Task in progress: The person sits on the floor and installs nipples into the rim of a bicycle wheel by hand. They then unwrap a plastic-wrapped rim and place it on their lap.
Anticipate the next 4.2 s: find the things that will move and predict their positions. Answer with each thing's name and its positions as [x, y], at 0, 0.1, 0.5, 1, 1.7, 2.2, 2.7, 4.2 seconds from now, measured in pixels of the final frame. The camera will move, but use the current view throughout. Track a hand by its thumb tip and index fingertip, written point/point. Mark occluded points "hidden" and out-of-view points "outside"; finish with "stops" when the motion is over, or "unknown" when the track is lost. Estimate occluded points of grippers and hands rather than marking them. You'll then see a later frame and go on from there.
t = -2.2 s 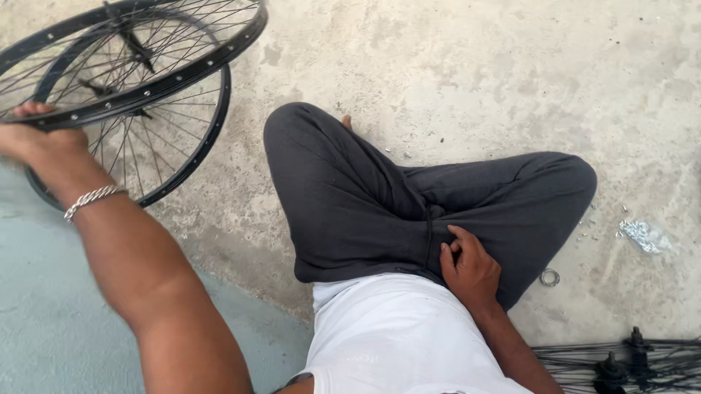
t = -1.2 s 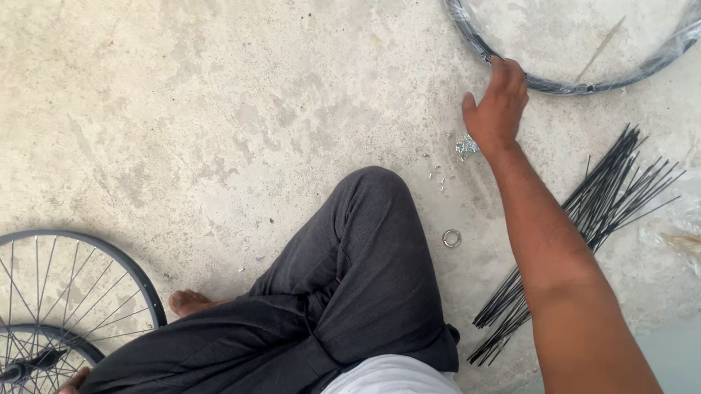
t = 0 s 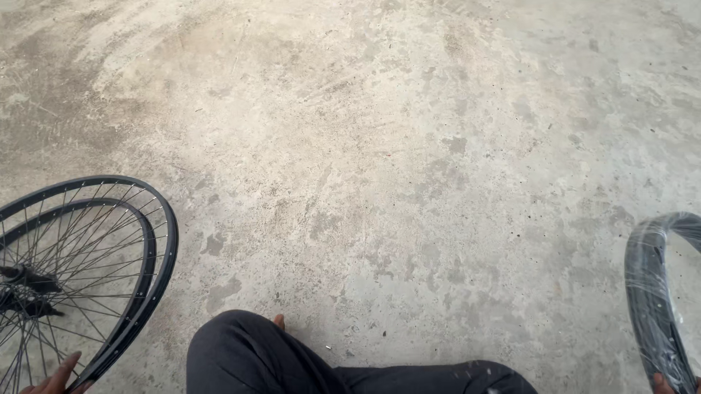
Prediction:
black spoked bicycle wheel: [33, 281] [46, 279] [147, 248] [184, 258] stops
bundle of black spokeless rims: hidden hidden [541, 342] [458, 337] [450, 356] [447, 357] [463, 358] [431, 348]
clear plastic wrap: hidden hidden [616, 345] outside outside [392, 371] [402, 368] [356, 351]
left hand: [116, 359]/[102, 335] [128, 358]/[114, 337] [175, 349]/[165, 330] [326, 382]/[325, 348] outside outside outside/[368, 393] [345, 281]/[332, 274]

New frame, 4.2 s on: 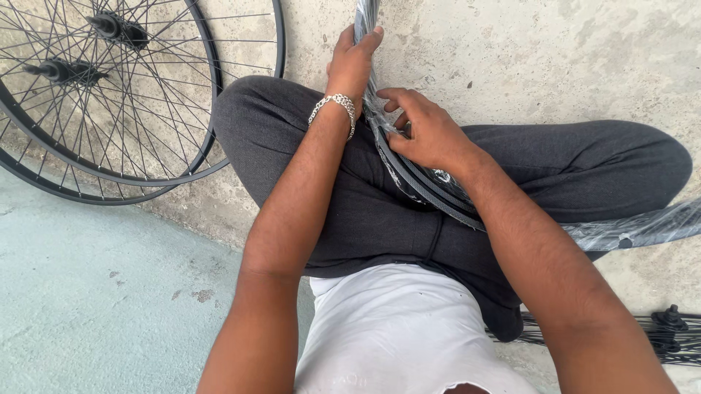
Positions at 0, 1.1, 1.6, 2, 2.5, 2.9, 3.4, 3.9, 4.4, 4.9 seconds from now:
bundle of black spokeless rims: [515, 126] [525, 111] [536, 117] [535, 106] [534, 99] [547, 92] [583, 136] [584, 150] [597, 149] [612, 159]
clear plastic wrap: [394, 137] [447, 174] [433, 160] [424, 145] [433, 136] [434, 140] [433, 172] [443, 180] [454, 190] [459, 194]
left hand: [374, 33]/[355, 23] [379, 52]/[374, 47] [379, 50]/[381, 31] [396, 54]/[375, 31] [403, 48]/[378, 14] [410, 55]/[383, 21] [415, 32]/[421, 39] [416, 44]/[423, 63] [459, 94]/[437, 80] [453, 71]/[435, 62]
right hand: [392, 136]/[381, 95] outside [392, 47]/[399, 10] [390, 43]/outside outside outside [432, 91]/[440, 63] [425, 69]/[465, 4] [517, 12]/[499, 13] [476, 113]/[467, 91]

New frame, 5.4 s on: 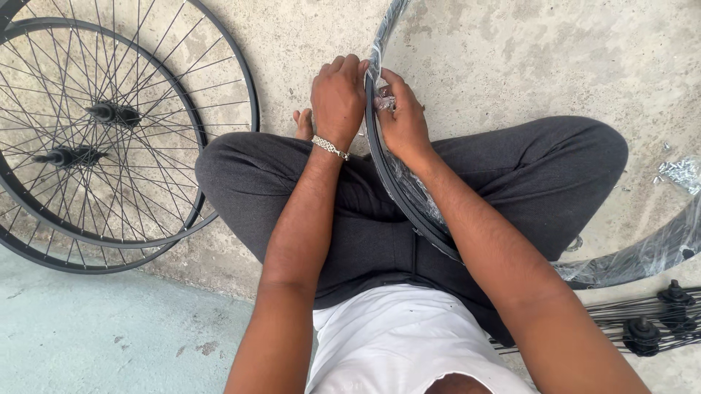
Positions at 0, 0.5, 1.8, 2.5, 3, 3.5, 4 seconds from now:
bundle of black spokeless rims: [531, 137] [525, 140] [556, 135] [551, 140] [553, 147] [489, 132] [478, 130]
clear plastic wrap: [405, 175] [406, 168] hidden [484, 178] [411, 180] [511, 196] [637, 223]
left hand: [367, 63]/[356, 77] [385, 69]/[372, 66] [406, 121]/[391, 74] [392, 85]/[378, 62] [380, 95]/[395, 83] [376, 69]/[375, 63] [347, 68]/[348, 68]
right hand: [380, 100]/[382, 66] [385, 71]/[395, 47] unknown

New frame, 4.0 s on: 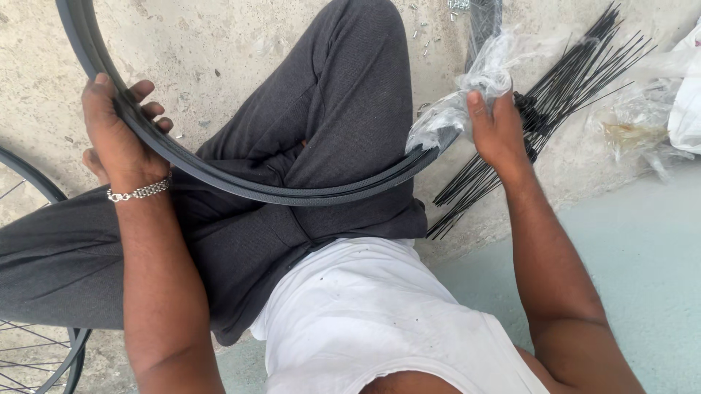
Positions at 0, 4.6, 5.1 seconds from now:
clear plastic wrap: [466, 98] [109, 163] [228, 124]
right hand: [479, 93]/[498, 75] [120, 159]/[147, 175] [251, 111]/[220, 106]

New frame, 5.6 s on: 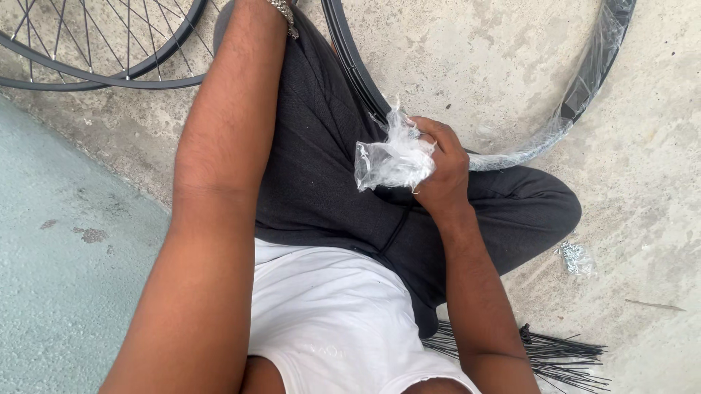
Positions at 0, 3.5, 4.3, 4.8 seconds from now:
bundle of black spokeless rims: [476, 66] hidden [511, 110] [518, 98]
clear plastic wrap: [396, 155] [577, 231] [566, 215] [544, 226]
right hand: [402, 151]/[414, 137] [570, 221]/[574, 211] [576, 209]/[599, 195] [531, 236]/[534, 216]

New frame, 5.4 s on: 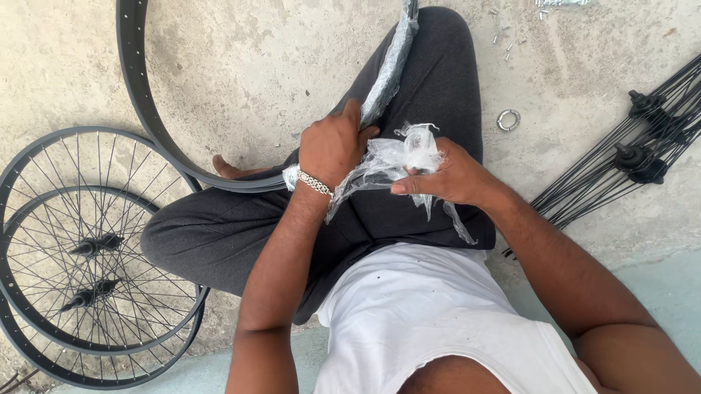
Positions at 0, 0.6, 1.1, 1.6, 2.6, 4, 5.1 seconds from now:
bundle of black spokeless rims: [263, 77] [270, 68] [270, 65] [263, 79] [236, 76] [248, 96] [237, 108]
clear plastic wrap: [403, 159] [414, 99] [393, 93] [390, 52] [379, 210] [392, 123] [387, 123]
left hand: [376, 131]/[353, 99] [331, 154]/[297, 135] [328, 156]/[298, 134] [343, 164]/[316, 146] outside/[379, 0] [410, 55]/[379, 10] [408, 57]/[380, 18]
right hand: [399, 188]/[407, 181] [400, 103]/[386, 97] [356, 107]/[366, 102] [382, 79]/[392, 46] [393, 223]/[395, 210] [383, 125]/[384, 118] [354, 142]/[353, 143]

